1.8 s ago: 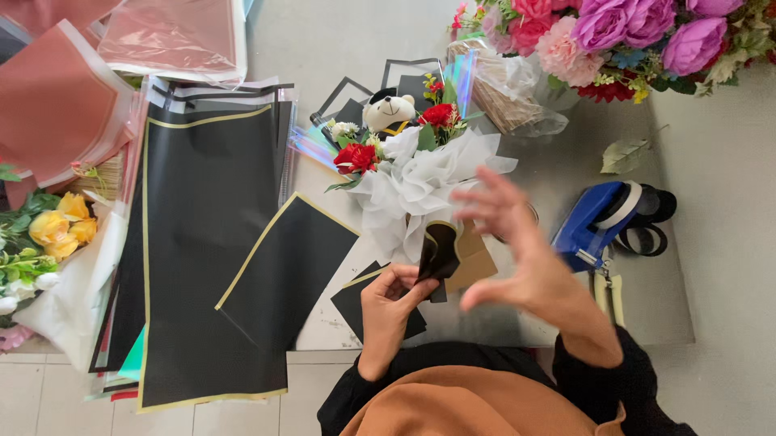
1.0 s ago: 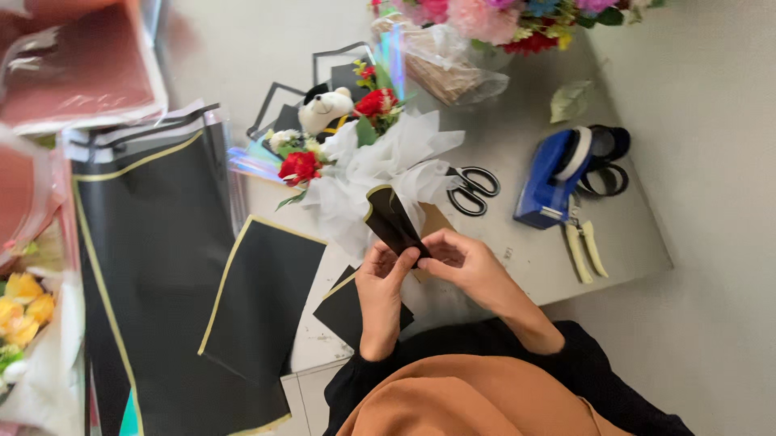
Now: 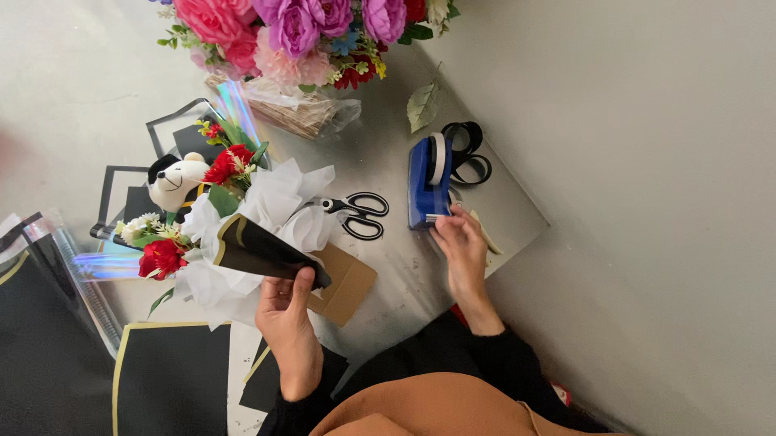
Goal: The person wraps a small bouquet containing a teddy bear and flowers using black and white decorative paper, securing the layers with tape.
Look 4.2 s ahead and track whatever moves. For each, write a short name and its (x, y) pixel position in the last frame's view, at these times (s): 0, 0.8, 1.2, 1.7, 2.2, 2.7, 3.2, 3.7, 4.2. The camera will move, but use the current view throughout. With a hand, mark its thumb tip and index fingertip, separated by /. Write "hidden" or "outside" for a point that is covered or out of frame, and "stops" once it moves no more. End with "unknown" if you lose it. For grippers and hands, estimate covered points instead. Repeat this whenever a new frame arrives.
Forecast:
small black paper piece with gold edge: (267, 254) (293, 242) (272, 256) (284, 249) (315, 273) (319, 293) (411, 245) (241, 246) (236, 236)
left hand: (306, 271)/(298, 268) (318, 262)/(310, 265) (311, 274)/(301, 279) (313, 271)/(309, 277) (337, 303)/(323, 298) (327, 329)/(319, 332) (299, 298)/(307, 283) (232, 250)/(225, 235) (298, 291)/(293, 280)
right hand: (444, 222)/(443, 225) (368, 310)/(340, 276) (331, 296)/(322, 288) (335, 289)/(330, 283) (343, 311)/(335, 259) (349, 317)/(352, 300) (387, 257)/(381, 261) (257, 268)/(260, 253) (246, 250)/(253, 229)

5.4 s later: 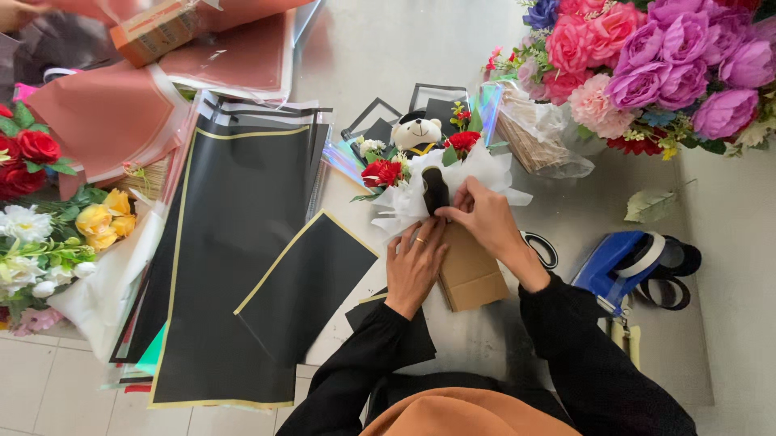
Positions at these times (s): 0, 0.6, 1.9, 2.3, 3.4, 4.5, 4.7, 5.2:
left hand: (444, 242)/(443, 221) (449, 246)/(443, 220) (464, 244)/(458, 220) (461, 246)/(455, 219) (451, 249)/(446, 220) stops
right hand: (437, 212)/(458, 206) (418, 166)/(436, 161) (623, 309)/(612, 310) (595, 318)/(596, 324) (450, 216)/(457, 203) (456, 217)/(458, 193) (459, 217)/(462, 195) (506, 243)/(519, 245)

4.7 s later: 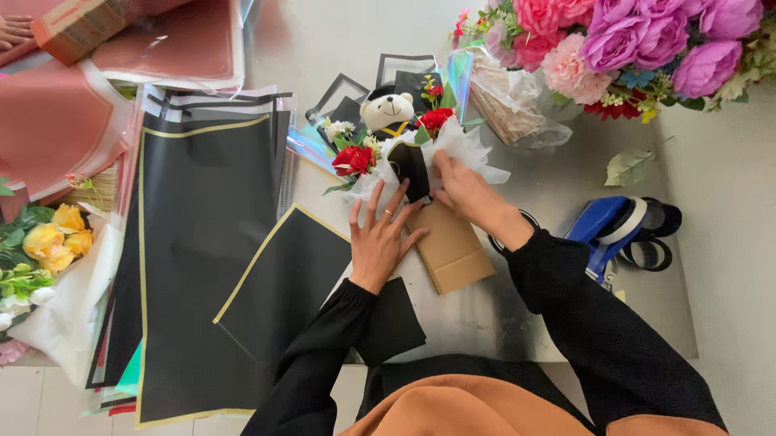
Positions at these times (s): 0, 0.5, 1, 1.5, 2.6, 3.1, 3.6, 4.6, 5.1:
left hand: (429, 227)/(418, 204) (429, 233)/(422, 208) (436, 230)/(421, 204) (434, 234)/(425, 206) (399, 203)/(416, 196) (394, 203)/(409, 193) (413, 246)/(425, 230) (423, 237)/(416, 211) (383, 214)/(391, 194)
right hand: (435, 193)/(437, 171) (485, 217)/(499, 218) (611, 275)/(600, 266) (590, 285)/(590, 297) (419, 211)/(423, 202) (417, 208)/(420, 193) (414, 211)/(416, 190) (424, 195)/(441, 185) (405, 313)/(407, 292)

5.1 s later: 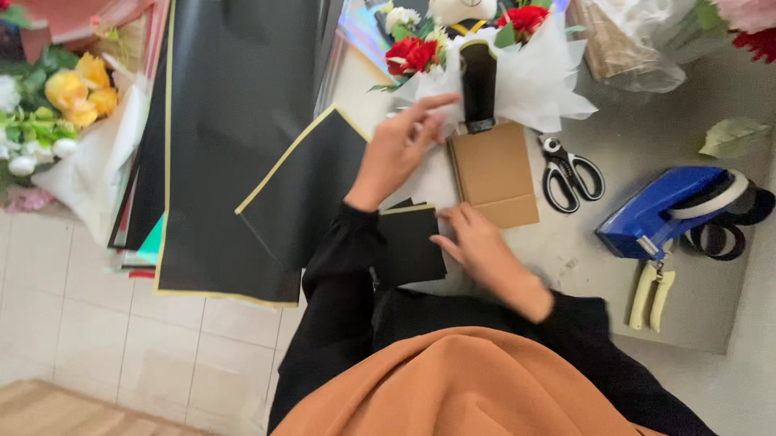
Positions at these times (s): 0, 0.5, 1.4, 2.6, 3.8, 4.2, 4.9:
small black paper piece with gold edge: (407, 245) (400, 228) (460, 181) (471, 192) (459, 192) (460, 192) (476, 208)
left hand: (442, 118)/(457, 95) (358, 245)/(343, 223) (430, 191)/(420, 196) (470, 215)/(461, 213) (460, 214)/(443, 193) (458, 213)/(444, 193) (460, 219)/(455, 207)
right hand: (433, 239)/(439, 218) (426, 231)/(427, 217) (492, 187)/(500, 186) (483, 218)/(481, 213) (474, 217)/(477, 207) (475, 215)/(470, 211) (475, 223)/(476, 216)

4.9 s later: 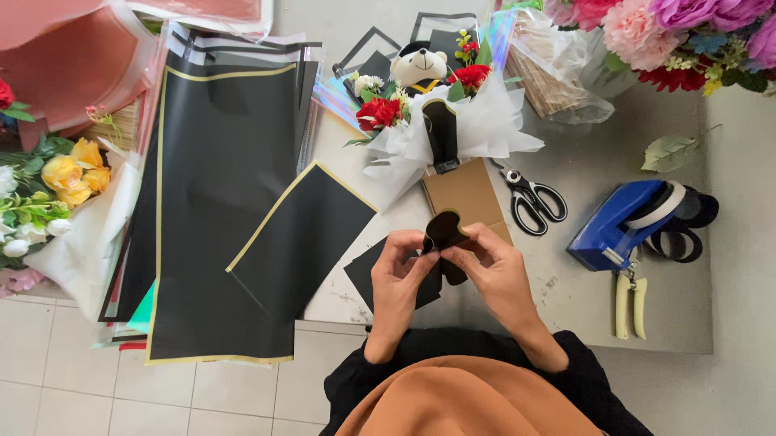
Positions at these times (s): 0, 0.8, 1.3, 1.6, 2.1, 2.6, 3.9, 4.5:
small black paper piece with gold edge: (445, 240) (446, 235) (426, 238) (442, 231) (446, 231) (455, 246) (436, 229) (438, 237)
left hand: (432, 251)/(426, 241) (448, 263)/(438, 259) (437, 266)/(429, 258) (439, 259)/(430, 247) (440, 262)/(437, 246) (432, 272)/(432, 259) (444, 263)/(435, 249) (441, 262)/(440, 254)
right hand: (446, 253)/(447, 247) (442, 264)/(448, 246) (491, 241)/(506, 197) (439, 262)/(455, 246) (462, 240)/(468, 231) (468, 223)/(468, 233) (441, 259)/(438, 251) (453, 260)/(448, 257)

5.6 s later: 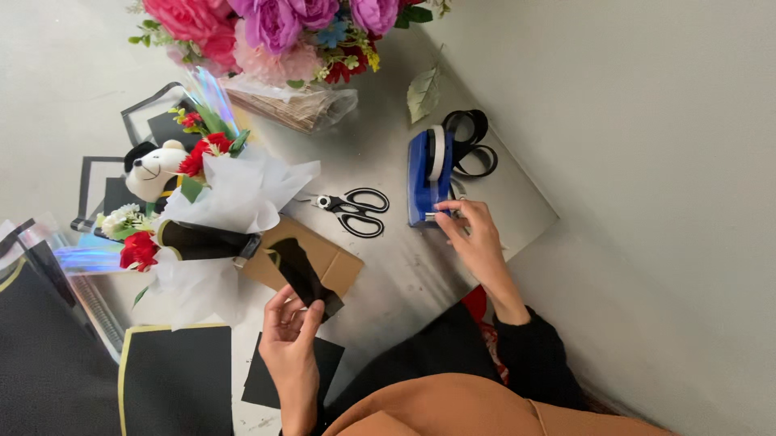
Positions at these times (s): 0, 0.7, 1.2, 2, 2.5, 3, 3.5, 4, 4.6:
small black paper piece with gold edge: (302, 275) (277, 267) (299, 262) (299, 274) (299, 293) (304, 280) (233, 213) (210, 223) (205, 229)
left hand: (316, 305)/(295, 286) (304, 293)/(285, 279) (318, 294)/(286, 273) (318, 307)/(300, 290) (319, 319)/(299, 302) (311, 315)/(294, 296) (279, 274)/(266, 255) (265, 270)/(243, 247) (261, 264)/(236, 245)
right hand: (440, 216)/(436, 208) (435, 233)/(440, 234) (359, 313)/(349, 303) (335, 311)/(330, 298) (323, 336)/(315, 293) (314, 309)/(325, 302) (248, 238)/(264, 226) (240, 234)/(250, 220) (241, 230)/(245, 219)

